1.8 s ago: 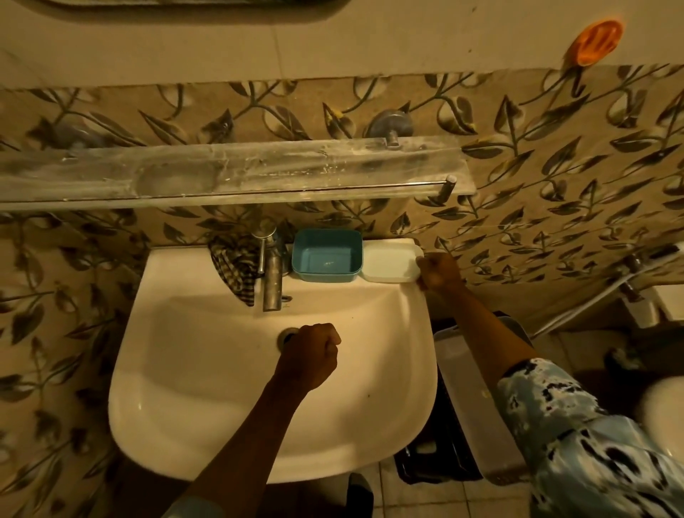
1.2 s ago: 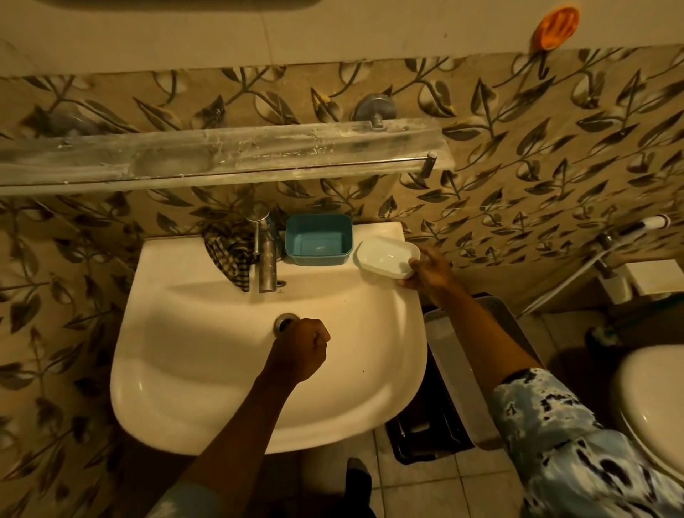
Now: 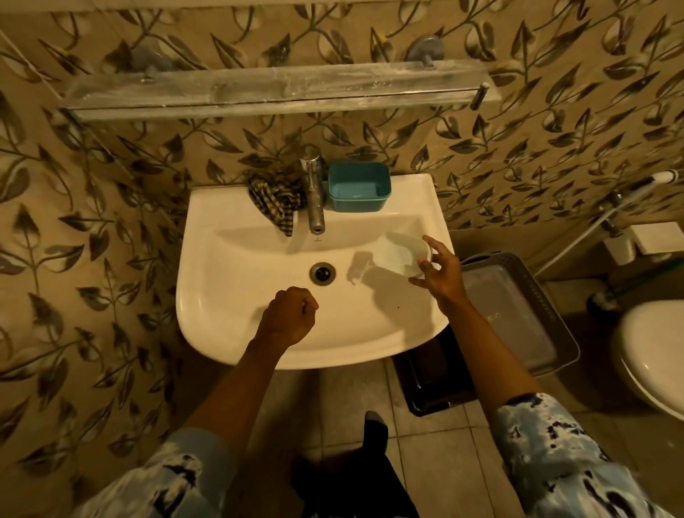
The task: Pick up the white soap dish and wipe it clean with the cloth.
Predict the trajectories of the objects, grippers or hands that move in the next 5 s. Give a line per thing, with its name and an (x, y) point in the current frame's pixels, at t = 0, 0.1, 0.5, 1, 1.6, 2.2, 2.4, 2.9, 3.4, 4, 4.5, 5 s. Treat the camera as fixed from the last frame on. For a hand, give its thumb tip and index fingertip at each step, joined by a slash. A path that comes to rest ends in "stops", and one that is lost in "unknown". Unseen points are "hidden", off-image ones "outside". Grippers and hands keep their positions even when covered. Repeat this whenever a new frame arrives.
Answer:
white soap dish: (402, 255) (403, 254) (402, 237) (383, 229) (371, 226) (380, 236) (388, 232) (369, 268) (375, 260) (373, 260) (360, 270) (361, 267)
checkered cloth: (276, 201) (276, 201) (276, 201) (276, 201) (276, 201) (276, 201) (276, 201) (276, 201) (276, 201) (280, 206) (301, 274) (372, 287)
left hand: (306, 307)/(315, 311) (306, 310)/(315, 315) (303, 315)/(313, 319) (297, 319)/(308, 323) (289, 318)/(300, 322) (287, 322)/(297, 325) (300, 293)/(304, 283) (338, 232)/(347, 250) (256, 196)/(256, 213) (277, 194)/(252, 198) (300, 242)/(291, 242) (367, 289)/(377, 272)
right hand: (418, 263)/(424, 240) (419, 262)/(424, 238) (415, 232)/(420, 214) (403, 244)/(399, 209) (391, 259)/(383, 221) (398, 256)/(393, 221) (401, 242)/(406, 214) (392, 249)/(372, 255) (373, 261)/(382, 249) (387, 254)/(366, 256) (373, 251)/(344, 260) (377, 260)/(348, 272)

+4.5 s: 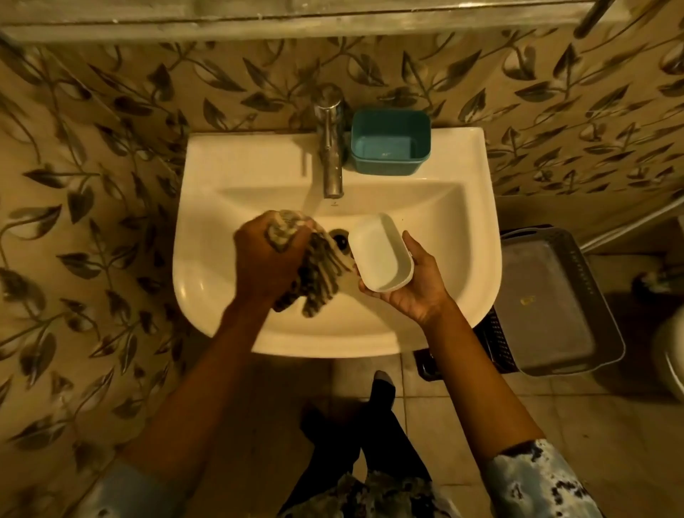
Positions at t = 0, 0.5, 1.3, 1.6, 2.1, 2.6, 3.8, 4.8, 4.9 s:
white soap dish: (381, 253) (382, 251) (407, 268) (413, 247) (419, 274) (419, 254) (428, 259) (415, 256) (412, 258)
checkered cloth: (309, 260) (394, 279) (392, 281) (413, 290) (396, 278) (411, 298) (407, 272) (403, 293) (407, 303)
left hand: (308, 221)/(298, 219) (388, 284)/(401, 261) (396, 261)/(387, 245) (412, 283)/(424, 281) (393, 251)/(390, 243) (430, 282)/(434, 272) (402, 241)/(402, 231) (410, 264)/(418, 265) (414, 295)/(425, 288)
right hand: (399, 233)/(362, 240) (403, 244)/(366, 258) (413, 243)/(395, 244) (436, 232)/(417, 225) (422, 251)/(402, 238) (430, 240)/(409, 232) (435, 231)/(420, 217) (425, 251)/(420, 226) (425, 252)/(423, 228)

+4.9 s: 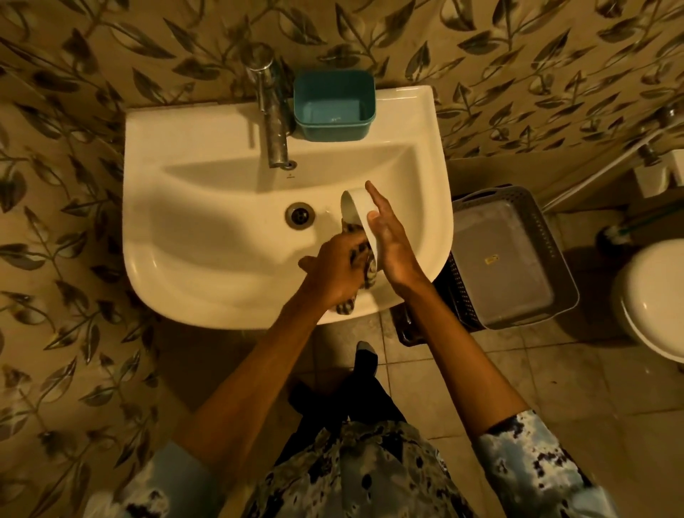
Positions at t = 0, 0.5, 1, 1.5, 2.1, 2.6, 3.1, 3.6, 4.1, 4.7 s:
white soap dish: (361, 220) (361, 219) (361, 241) (348, 266) (350, 271) (337, 262) (352, 197) (372, 199) (369, 211) (365, 225)
checkered cloth: (360, 265) (352, 253) (334, 257) (342, 226) (345, 242) (332, 209) (333, 232) (364, 229) (359, 243) (344, 268)
left hand: (364, 256)/(376, 249) (342, 245)/(349, 232) (326, 260)/(332, 249) (329, 218)/(343, 215) (325, 221)/(335, 227) (318, 220)/(331, 208) (343, 251)/(350, 227) (357, 246)/(362, 217) (339, 217)/(345, 199) (311, 261)/(328, 255)
right hand: (371, 212)/(371, 189) (370, 208)/(368, 204) (384, 213)/(369, 202) (365, 227)/(357, 203) (365, 233)/(370, 205) (343, 243)/(331, 233) (355, 212)/(349, 200) (392, 183)/(364, 203) (382, 199)/(347, 219) (359, 217)/(351, 225)

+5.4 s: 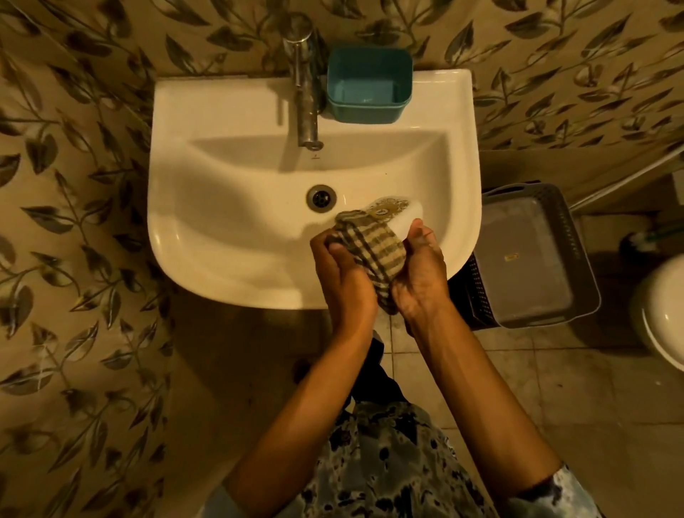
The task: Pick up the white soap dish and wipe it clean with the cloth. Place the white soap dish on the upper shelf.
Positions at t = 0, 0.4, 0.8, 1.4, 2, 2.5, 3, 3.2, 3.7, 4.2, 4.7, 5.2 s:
white soap dish: (393, 219) (379, 238) (374, 239) (379, 255) (383, 237) (387, 242) (364, 262) (372, 249) (418, 207) (405, 231) (376, 205) (251, 77)
checkered cloth: (370, 251) (354, 263) (358, 284) (350, 251) (374, 268) (366, 250) (353, 226) (345, 247) (314, 241) (269, 69) (262, 88) (262, 88)
left hand: (331, 246)/(344, 231) (333, 229)/(351, 229) (342, 259)/(337, 247) (358, 267)/(364, 252) (397, 297)/(404, 282) (359, 251)/(364, 241) (352, 205)/(360, 201) (342, 218)/(346, 214) (294, 208)/(301, 200) (270, 57)/(281, 59) (247, 100)/(260, 83) (238, 94)/(220, 86)
right hand: (410, 222)/(399, 220) (405, 230)/(385, 223) (401, 218)/(379, 219) (395, 237)/(367, 238) (413, 233)/(376, 238) (410, 228)/(380, 225) (386, 242)/(364, 238) (395, 233)/(369, 229) (446, 195)/(425, 192) (431, 205)/(407, 205) (384, 190)/(374, 195) (258, 118)/(253, 85)

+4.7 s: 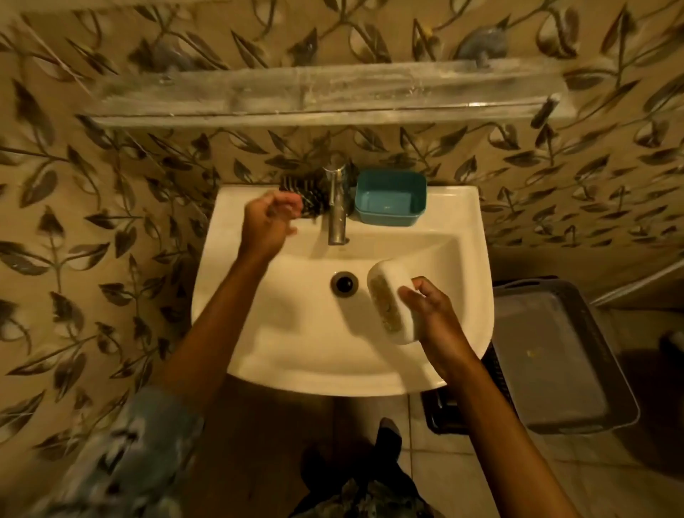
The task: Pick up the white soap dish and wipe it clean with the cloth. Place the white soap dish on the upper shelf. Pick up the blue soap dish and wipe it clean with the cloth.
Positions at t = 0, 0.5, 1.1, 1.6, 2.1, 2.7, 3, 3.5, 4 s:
white soap dish: (392, 301) (297, 209) (241, 46) (257, 82) stops
blue soap dish: (389, 198) (389, 198) (389, 198) (389, 198) (389, 198) (397, 207) (410, 231) (378, 295) (367, 268)
checkered cloth: (303, 195) (303, 195) (303, 195) (303, 195) (303, 195) (309, 200) (295, 213) (390, 227) (369, 295)
left hand: (290, 210)/(301, 199) (286, 221)/(275, 218) (209, 62)/(204, 61) (228, 94)/(224, 96) (236, 207)/(239, 205) (300, 215)/(306, 181) (302, 210)/(285, 212) (389, 246)/(372, 189) (367, 326)/(374, 282)
right hand: (399, 289)/(390, 292) (300, 240)/(299, 216) (279, 64)/(296, 34) (292, 95)/(301, 72) (403, 192)/(399, 189) (398, 212)/(397, 211) (430, 219)/(416, 218) (380, 266)/(362, 258) (377, 280)/(354, 267)

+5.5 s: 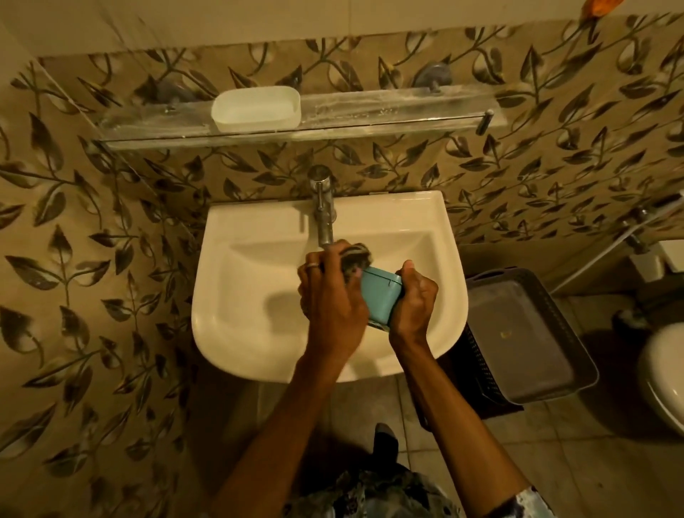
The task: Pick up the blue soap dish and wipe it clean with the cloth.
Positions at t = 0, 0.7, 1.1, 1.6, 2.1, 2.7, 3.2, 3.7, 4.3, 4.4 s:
blue soap dish: (377, 296) (400, 289) (379, 280) (390, 266) (356, 255) (384, 269) (389, 256) (366, 245) (368, 227) (379, 244)
checkered cloth: (354, 260) (396, 265) (313, 261) (285, 286) (407, 272) (349, 239) (329, 254) (322, 248) (385, 228) (358, 219)
left hand: (354, 268)/(344, 244) (396, 276)/(394, 258) (297, 250)/(299, 234) (269, 270)/(264, 256) (400, 298)/(409, 265) (347, 251)/(349, 230) (323, 240)/(324, 225) (325, 228)/(316, 218) (379, 246)/(388, 222) (345, 234)/(356, 211)
right hand: (407, 260)/(392, 284) (422, 260)/(404, 274) (394, 260)/(398, 280) (440, 229)/(408, 244) (394, 261)/(395, 264) (416, 250)/(403, 269) (440, 246)/(419, 252) (386, 239)/(377, 241) (405, 205)/(387, 223) (407, 215)/(390, 230)

